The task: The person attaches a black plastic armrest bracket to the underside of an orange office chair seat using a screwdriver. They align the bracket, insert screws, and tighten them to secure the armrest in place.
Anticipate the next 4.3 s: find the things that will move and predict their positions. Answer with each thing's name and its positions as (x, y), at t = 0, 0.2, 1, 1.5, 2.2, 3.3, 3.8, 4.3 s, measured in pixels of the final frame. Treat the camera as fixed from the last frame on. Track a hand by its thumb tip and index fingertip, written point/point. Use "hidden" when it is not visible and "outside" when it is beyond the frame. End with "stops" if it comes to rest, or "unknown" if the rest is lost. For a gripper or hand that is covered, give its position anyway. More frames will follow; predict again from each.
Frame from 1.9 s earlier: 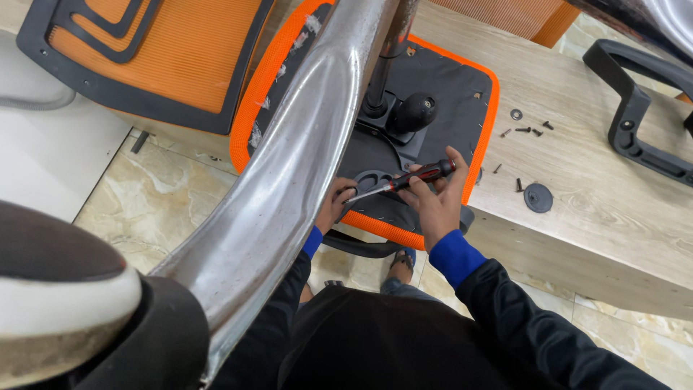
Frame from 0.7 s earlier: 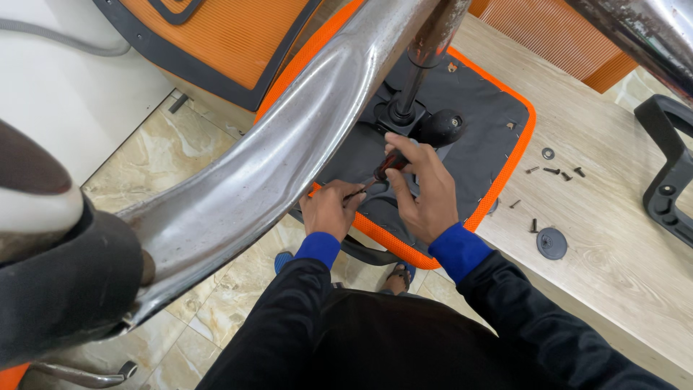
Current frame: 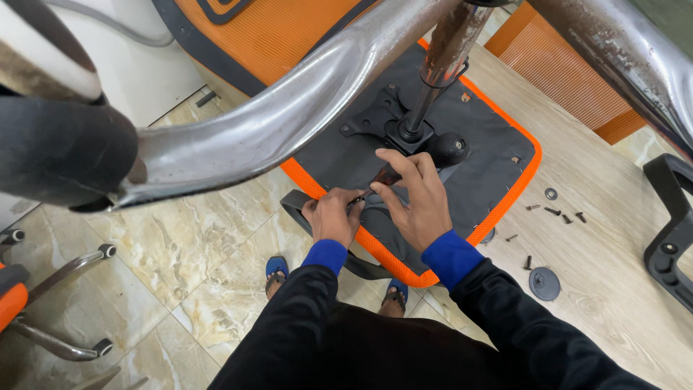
red and black screwdriver: (382, 179) (384, 180) (395, 182) (406, 184) (394, 181) (385, 175) (389, 180) (391, 181)
right hand: (377, 186)/(381, 149) (384, 189)/(381, 147) (391, 181)/(405, 147) (404, 184)/(428, 150) (389, 183)/(410, 145) (377, 181)/(383, 145) (392, 183)/(399, 145) (390, 185)/(401, 146)

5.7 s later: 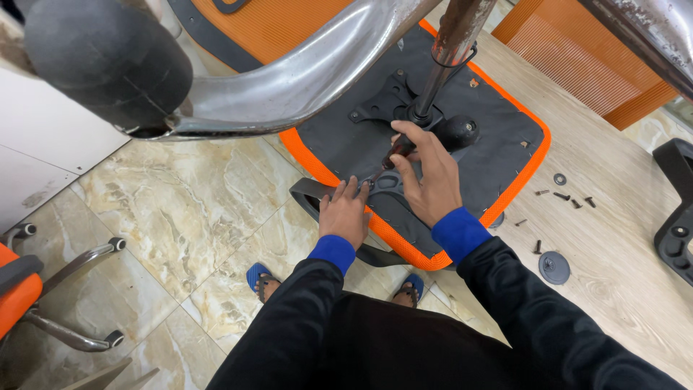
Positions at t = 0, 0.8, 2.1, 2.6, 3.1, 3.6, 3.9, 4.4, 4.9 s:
left hand: (366, 216)/(365, 183) (351, 212)/(359, 179) (362, 224)/(359, 181) (364, 225)/(359, 183) stops
right hand: (393, 156)/(396, 123) (397, 157)/(403, 117) (405, 158)/(410, 119) (399, 168)/(407, 127) (399, 159)/(406, 126) (392, 154)/(403, 121) (391, 160)/(399, 128) (392, 158)/(400, 127) (405, 165)/(412, 131)

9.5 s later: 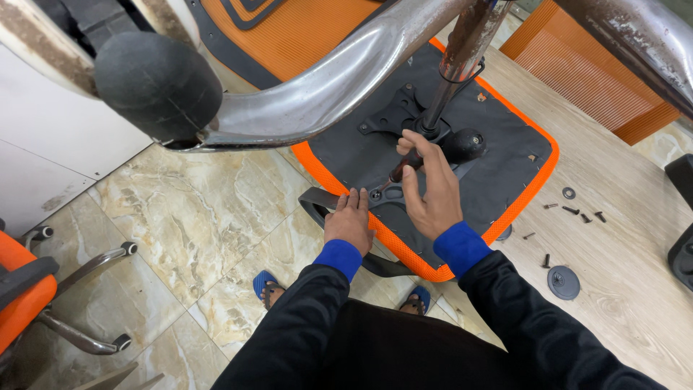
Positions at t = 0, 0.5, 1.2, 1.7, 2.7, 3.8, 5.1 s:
left hand: (371, 234)/(362, 188) (368, 232)/(362, 188) (358, 230)/(361, 188) (357, 237)/(362, 188) stops
right hand: (406, 168)/(408, 137) (398, 173)/(407, 137) (406, 174)/(410, 136) (400, 175)/(406, 142) (412, 161)/(417, 122) (407, 168)/(417, 135) (410, 167)/(419, 128)

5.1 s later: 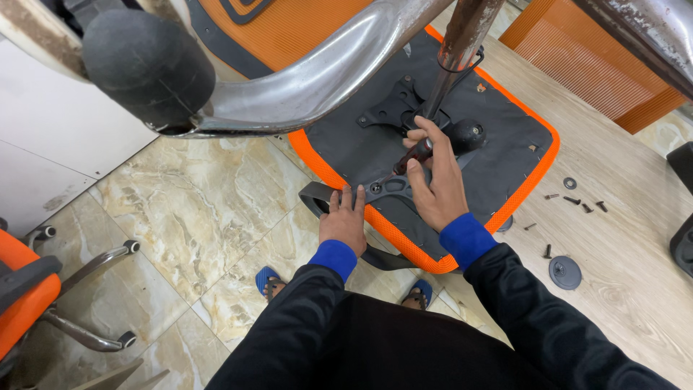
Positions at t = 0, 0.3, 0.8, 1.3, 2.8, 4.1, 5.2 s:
red and black screwdriver: (407, 161) (405, 162) (409, 162) (406, 159) (377, 158) (346, 161) (394, 148)
left hand: (357, 235)/(358, 185) (358, 236)/(358, 185) (357, 236)/(359, 185) (358, 236)/(359, 186) (387, 173)/(376, 142) (349, 144)/(335, 134) (389, 168)/(380, 140)
right hand: (407, 160)/(415, 120) (400, 161)/(410, 125) (412, 159)/(417, 124) (402, 164)/(416, 125) (413, 183)/(418, 166) (411, 189)/(413, 180) (392, 153)/(389, 119)

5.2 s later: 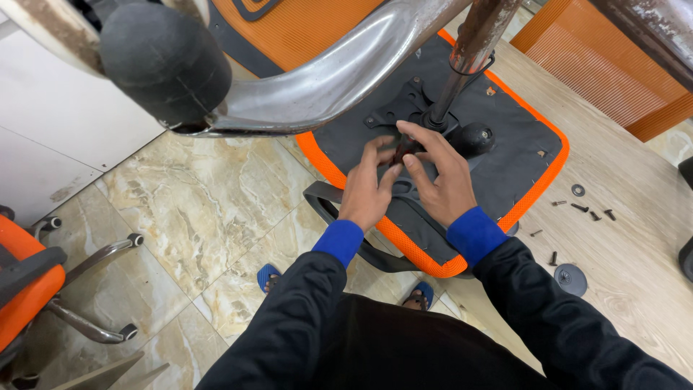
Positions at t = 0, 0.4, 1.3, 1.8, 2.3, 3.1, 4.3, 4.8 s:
red and black screwdriver: (403, 151) (406, 158) (409, 160) (414, 165) (414, 164) (412, 167) (424, 165) (421, 169)
left hand: (396, 170)/(388, 142) (372, 236)/(362, 189) (371, 236)/(361, 187) (369, 239)/(360, 188) (369, 242)/(359, 188) (370, 240)/(358, 189) (369, 242)/(357, 192) (372, 238)/(349, 191)
right hand: (400, 156)/(398, 122) (404, 160)/(406, 122) (413, 166)/(417, 128) (417, 167)/(427, 129) (414, 160)/(425, 123) (408, 168)/(414, 132) (428, 159)/(439, 125) (424, 163)/(431, 128)

